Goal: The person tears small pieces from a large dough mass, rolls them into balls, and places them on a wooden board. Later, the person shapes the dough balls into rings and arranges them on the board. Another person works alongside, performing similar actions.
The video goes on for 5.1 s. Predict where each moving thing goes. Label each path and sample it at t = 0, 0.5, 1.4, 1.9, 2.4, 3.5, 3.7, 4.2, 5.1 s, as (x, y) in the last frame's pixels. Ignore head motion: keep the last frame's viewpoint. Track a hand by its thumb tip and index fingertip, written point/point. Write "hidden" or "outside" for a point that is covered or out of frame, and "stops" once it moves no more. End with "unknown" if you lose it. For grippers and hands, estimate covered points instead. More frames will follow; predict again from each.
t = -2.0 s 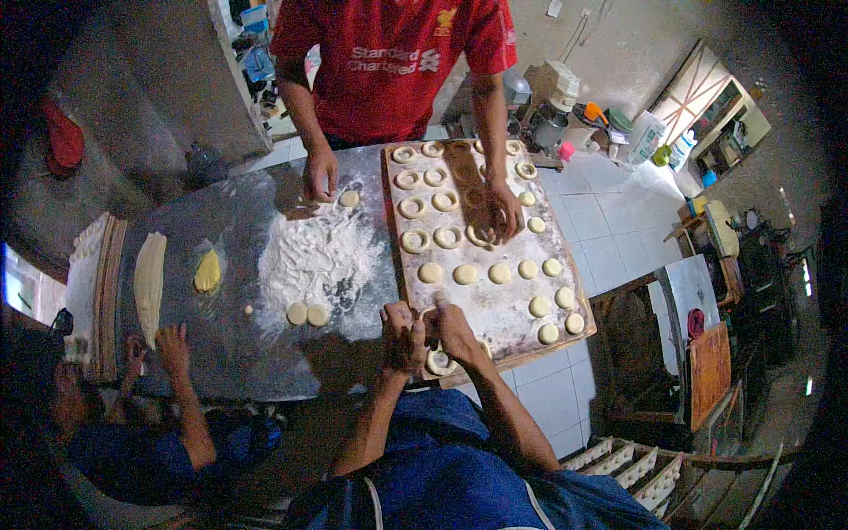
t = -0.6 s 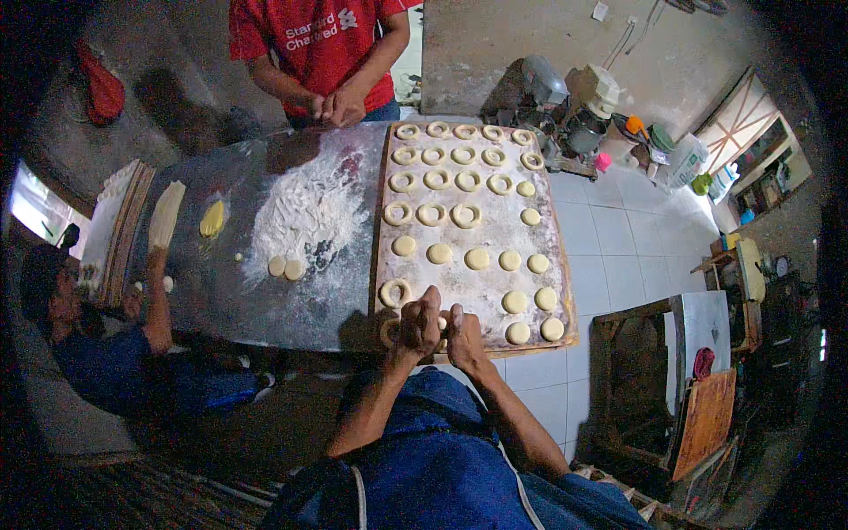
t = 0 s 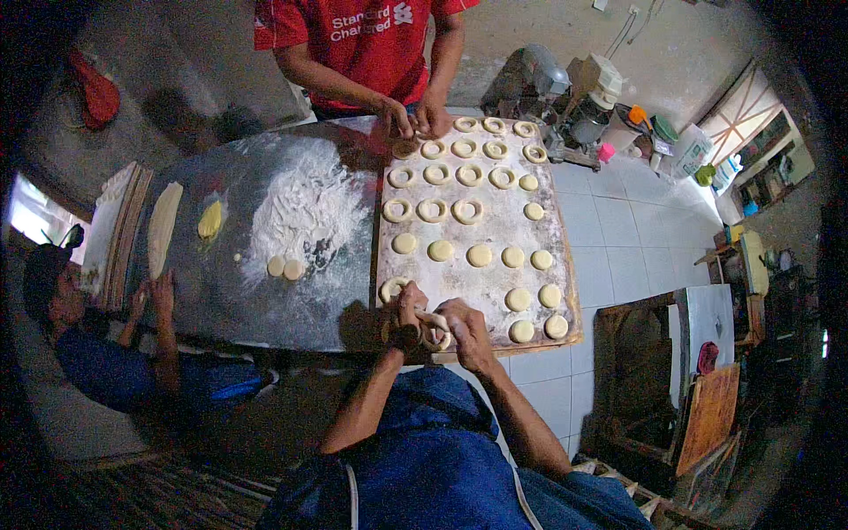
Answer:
pale doughnut dough piece: (432, 322) (440, 297) stops
pale doughnut dough piece: (522, 331) (530, 330) (321, 231) (317, 255) (338, 273) (446, 319) (459, 331) (481, 329) (486, 335)
pale doughnut dough piece: (518, 298) (518, 298) (518, 298) (518, 298) (518, 298) (518, 298) (518, 298) (518, 298) (359, 259)
left hand: (426, 293)/(421, 297) (442, 296)/(437, 279) (311, 302)/(306, 296) (326, 261)/(326, 262) (332, 281)/(335, 252) (441, 294)/(438, 305) (461, 311)/(451, 310) (464, 292)/(462, 303) (368, 320)/(364, 314)
right hand: (449, 317)/(440, 322) (517, 337)/(533, 316) (317, 237)/(325, 223) (323, 263)/(345, 239) (368, 250)/(370, 274) (450, 299)/(448, 321) (465, 318)/(457, 327) (479, 335)/(491, 324) (359, 264)/(363, 260)

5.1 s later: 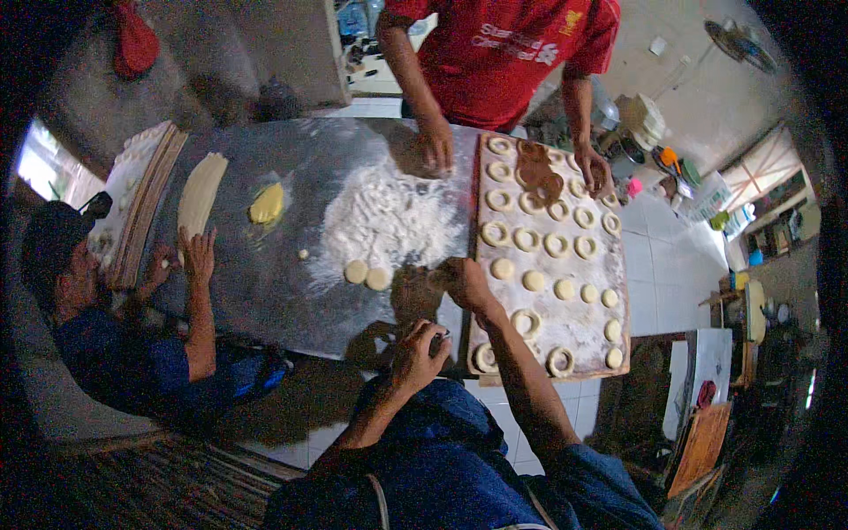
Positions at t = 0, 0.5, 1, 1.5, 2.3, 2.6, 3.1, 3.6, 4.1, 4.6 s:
pale doughnut dough piece: (443, 276) (429, 292) (469, 314) (508, 310) (543, 330) (559, 338) (561, 332) (556, 326) stops
pale doughnut dough piece: (615, 358) (615, 358) (615, 358) (615, 358) (615, 358) (615, 358) (615, 358) (612, 360) (411, 258) (401, 278)
left hand: (447, 340)/(441, 333) (426, 294)/(423, 293) (451, 325)/(451, 293) (480, 286)/(490, 294) (522, 307)/(524, 310) (547, 319)/(541, 325) (547, 299)/(540, 295) (558, 321)/(548, 311) (419, 311)/(414, 306) (414, 283)/(408, 277)
right hand: (438, 280)/(440, 275) (435, 303)/(450, 285) (486, 306)/(476, 287) (517, 289)/(502, 311) (563, 319)/(531, 326) (565, 339)/(553, 341) (580, 348)/(599, 330) (601, 358)/(613, 359) (407, 257)/(412, 253) (410, 281)/(426, 259)

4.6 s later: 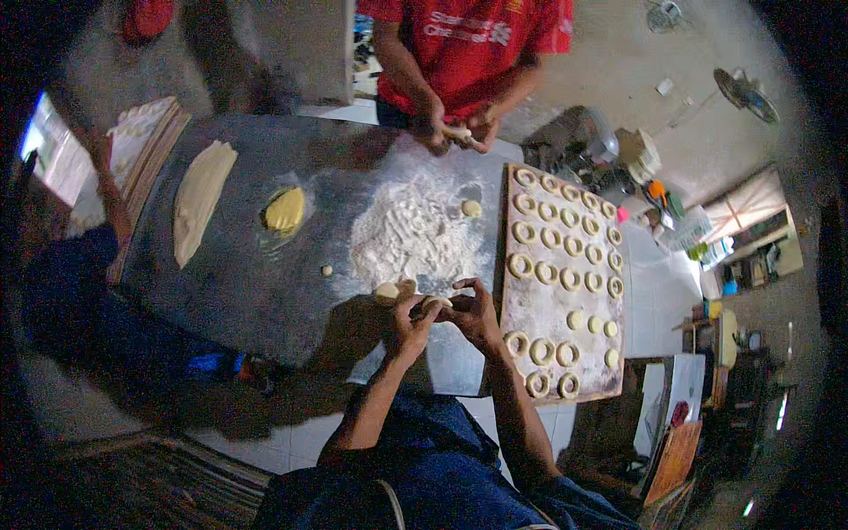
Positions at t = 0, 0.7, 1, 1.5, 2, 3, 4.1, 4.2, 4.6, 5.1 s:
pale doughnut dough piece: (436, 305) (471, 324) (493, 332) (530, 350) (585, 389) hidden hidden hidden hidden (588, 380)
pale doughnut dough piece: (612, 358) (612, 358) (612, 358) (612, 358) (612, 358) (543, 339) (440, 334) (439, 334) (471, 330) (533, 350)
left hand: (440, 307)/(431, 300) (456, 320)/(452, 302) (457, 306)/(467, 306) (520, 330)/(521, 337) (578, 377)/(572, 367) (502, 372)/(497, 365) (437, 347)/(437, 322) (432, 340)/(434, 320) (449, 306)/(462, 313) (518, 331)/(519, 327)
right hand: (441, 307)/(455, 285) (491, 307)/(472, 318) (516, 311)/(495, 335) (541, 337)/(530, 361) (597, 387)/(587, 385) (530, 338)/(531, 332) (463, 327)/(452, 322) (465, 323)/(453, 324) (482, 326)/(482, 319) (556, 343)/(536, 353)

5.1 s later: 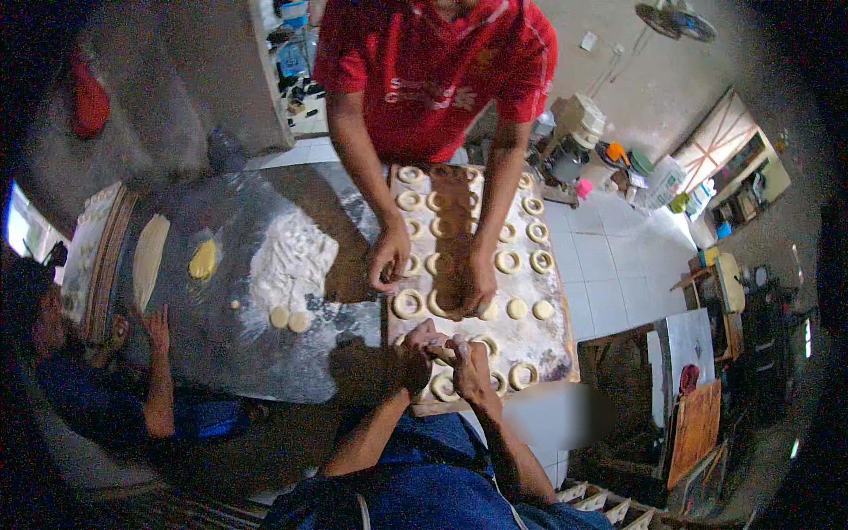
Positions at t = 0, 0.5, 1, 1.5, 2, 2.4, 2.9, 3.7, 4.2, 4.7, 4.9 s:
pale doughnut dough piece: (441, 351) (525, 371) (520, 343) stops
pale doughnut dough piece: (542, 310) (542, 310) (546, 311) (462, 314) (333, 336) (338, 341) (371, 347) (508, 368) (558, 379) (579, 372) (574, 371)
left hand: (437, 335)/(442, 331) (504, 336)/(502, 344) (513, 339)/(502, 331) (402, 360)/(398, 357) (341, 345)/(336, 341) (346, 340)/(342, 333) (362, 343)/(363, 330) (501, 351)/(489, 355) (537, 369)/(529, 368) (556, 361)/(551, 351) (558, 367)/(553, 352)
right hand: (460, 340)/(451, 354) (533, 359)/(521, 366) (538, 330)/(546, 312) (459, 317)/(459, 313) (350, 340)/(357, 331) (351, 352)/(365, 326) (403, 331)/(391, 344) (514, 354)/(493, 367) (542, 380)/(535, 384) (561, 383)/(568, 377) (561, 398)/(578, 389)

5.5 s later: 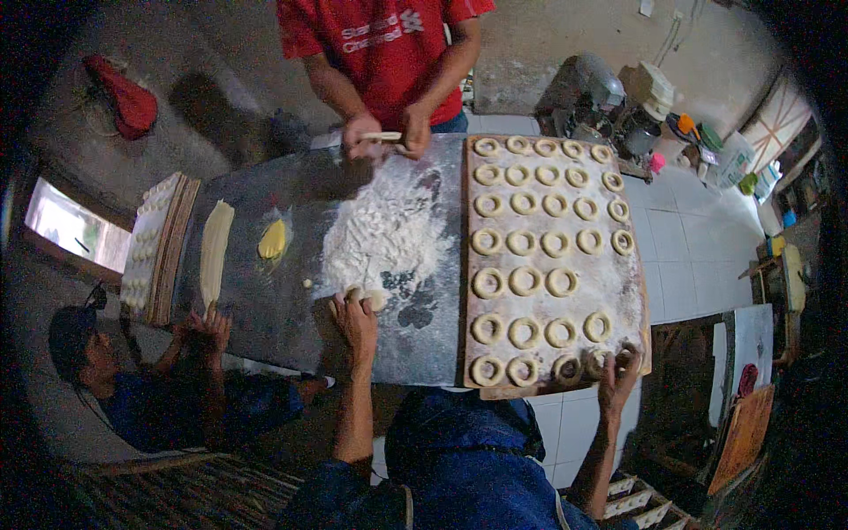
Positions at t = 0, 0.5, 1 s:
pale doughnut dough piece: (374, 301) (404, 308) (422, 312)
left hand: (377, 298)/(370, 291) (405, 311)/(400, 302) (417, 308)/(418, 299)
right hand: (609, 357)/(625, 343) (413, 318)/(419, 303) (418, 318)/(427, 284)

